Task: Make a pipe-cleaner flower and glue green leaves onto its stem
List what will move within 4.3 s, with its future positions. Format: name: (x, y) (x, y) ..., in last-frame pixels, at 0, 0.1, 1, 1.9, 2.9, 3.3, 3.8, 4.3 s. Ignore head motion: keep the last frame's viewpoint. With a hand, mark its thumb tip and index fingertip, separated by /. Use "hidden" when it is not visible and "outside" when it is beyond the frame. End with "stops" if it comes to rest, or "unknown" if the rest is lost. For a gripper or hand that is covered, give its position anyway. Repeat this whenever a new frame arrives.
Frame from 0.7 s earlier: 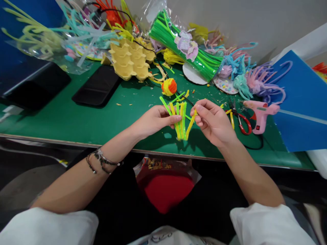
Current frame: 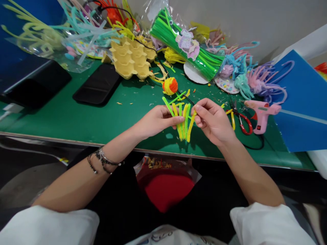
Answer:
left hand: (189, 121)/(184, 122) (189, 122)/(185, 124) (190, 122)/(184, 124) (191, 123)/(187, 123) (189, 122)/(184, 123) (190, 121)/(184, 121) (190, 123)/(183, 124) (192, 127)/(184, 125)
right hand: (195, 105)/(197, 109) (195, 105)/(197, 110) (194, 105)/(198, 109) (192, 107)/(194, 110) (181, 117)/(186, 117) (182, 114)/(187, 119) (183, 114)/(183, 111) (183, 115)/(181, 111)

